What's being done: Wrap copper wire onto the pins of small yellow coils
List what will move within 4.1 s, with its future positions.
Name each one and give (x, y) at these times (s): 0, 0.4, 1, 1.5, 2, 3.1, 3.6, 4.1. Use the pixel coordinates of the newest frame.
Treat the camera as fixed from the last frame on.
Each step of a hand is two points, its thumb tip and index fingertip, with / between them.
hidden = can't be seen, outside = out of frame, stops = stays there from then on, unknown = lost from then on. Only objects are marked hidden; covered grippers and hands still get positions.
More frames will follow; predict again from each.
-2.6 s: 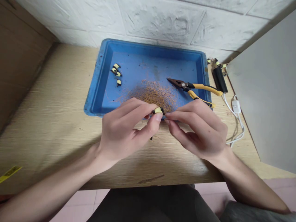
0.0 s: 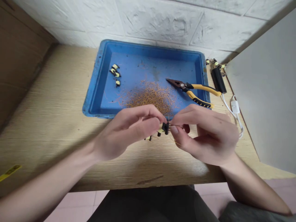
small yellow coil with copper wire leads: (164, 128) (163, 127) (163, 124) (163, 124) (164, 123) (163, 126) (163, 127) (163, 121)
left hand: (161, 121)/(165, 129) (167, 125)/(158, 127) (166, 121)/(163, 121) (166, 120)/(164, 119) (166, 123)/(165, 117) (163, 128)/(159, 124) (163, 130)/(161, 129) (162, 123)/(157, 118)
right hand: (171, 128)/(171, 137) (171, 129)/(172, 140) (172, 126)/(173, 134) (169, 125)/(172, 132) (168, 125)/(174, 132) (161, 128)/(169, 132) (165, 129)/(170, 132) (170, 124)/(172, 131)

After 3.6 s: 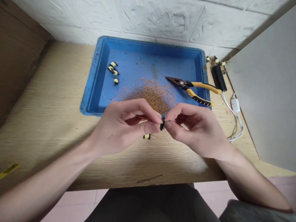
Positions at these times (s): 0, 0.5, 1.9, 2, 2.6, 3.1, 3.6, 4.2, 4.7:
small yellow coil with copper wire leads: (162, 125) (161, 119) (161, 118) (161, 118) (163, 121) (162, 123) (161, 126) (162, 124) (162, 117)
left hand: (162, 129)/(160, 127) (160, 121)/(155, 117) (164, 119)/(161, 119) (164, 119)/(161, 120) (164, 122)/(161, 123) (167, 125)/(160, 124) (166, 129)/(160, 127) (166, 128)/(158, 126) (164, 119)/(161, 118)
right hand: (164, 128)/(169, 130) (169, 123)/(171, 130) (167, 119)/(170, 128) (168, 119)/(171, 127) (169, 123)/(174, 131) (166, 124)/(170, 129) (164, 126)/(170, 133) (165, 126)/(173, 133) (167, 122)/(170, 130)

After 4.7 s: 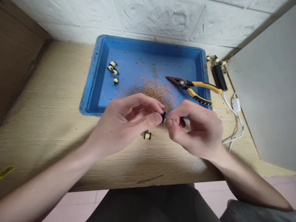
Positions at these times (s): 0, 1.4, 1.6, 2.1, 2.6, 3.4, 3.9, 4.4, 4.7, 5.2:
small yellow coil with copper wire leads: (163, 117) (163, 127) (163, 126) (162, 116) (163, 115) (164, 121) (165, 121) (165, 123) stops
left hand: (165, 119)/(162, 118) (160, 124)/(166, 125) (160, 123)/(165, 123) (160, 115)/(164, 117) (160, 113)/(164, 114) (166, 124)/(163, 124) (166, 122)/(164, 125) (170, 133)/(166, 126) (168, 133)/(166, 127) (166, 131)/(165, 128)
right hand: (168, 122)/(171, 130) (169, 130)/(172, 138) (168, 127)/(170, 132) (168, 122)/(163, 126) (169, 124)/(163, 125) (172, 121)/(169, 130) (172, 122)/(171, 131) (173, 122)/(172, 129) (173, 124)/(173, 131) (172, 126)/(171, 133)

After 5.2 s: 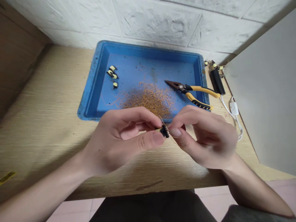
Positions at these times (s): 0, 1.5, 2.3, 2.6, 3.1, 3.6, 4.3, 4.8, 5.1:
small yellow coil with copper wire leads: (164, 131) (162, 124) (162, 120) (162, 120) (162, 122) (162, 124) (160, 122) (159, 124) (160, 121)
left hand: (165, 136)/(165, 134) (161, 128)/(165, 109) (158, 131)/(170, 120) (162, 130)/(169, 116) (164, 132)/(168, 119) (161, 133)/(167, 121) (156, 124)/(163, 124) stops
right hand: (172, 131)/(171, 139) (168, 123)/(170, 124) (161, 125)/(170, 121) (162, 124)/(170, 121) (165, 123)/(170, 121) (166, 123)/(171, 127) (164, 125)/(166, 129) (158, 129)/(166, 131) (163, 123)/(165, 128)

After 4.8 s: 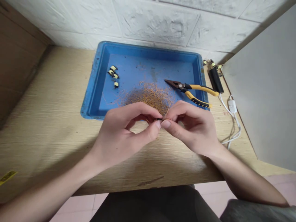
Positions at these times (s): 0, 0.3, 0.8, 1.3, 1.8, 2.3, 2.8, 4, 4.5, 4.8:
right hand: (159, 126)/(167, 128) (164, 120)/(165, 125) (165, 120)/(171, 124) (165, 123)/(167, 123) (164, 123)/(165, 124) (166, 120)/(168, 126) (165, 118)/(166, 116) (167, 118)/(162, 118) (166, 119)/(165, 120) (163, 125)/(163, 123)

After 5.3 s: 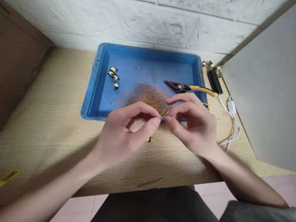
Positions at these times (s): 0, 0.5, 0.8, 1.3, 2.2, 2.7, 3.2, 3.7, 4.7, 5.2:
small yellow coil with copper wire leads: (160, 120) (160, 120) (161, 121) (161, 120) (161, 116) (162, 120) (160, 123) (161, 125) (161, 131) (164, 134)
left hand: (155, 119)/(159, 123) (156, 121)/(160, 125) (157, 120)/(159, 126) (159, 121)/(159, 124) (160, 116)/(164, 116) (161, 119)/(164, 116) (161, 120)/(158, 108) (160, 123)/(159, 110) (161, 131)/(157, 121) (160, 134)/(159, 132)
right hand: (164, 120)/(168, 122) (161, 125)/(170, 120) (162, 125)/(164, 123) (163, 121)/(165, 125) (167, 115)/(170, 120) (163, 122)/(167, 128) (168, 123)/(172, 117) (165, 124)/(165, 127) (166, 132)/(170, 136) (167, 136)/(170, 138)

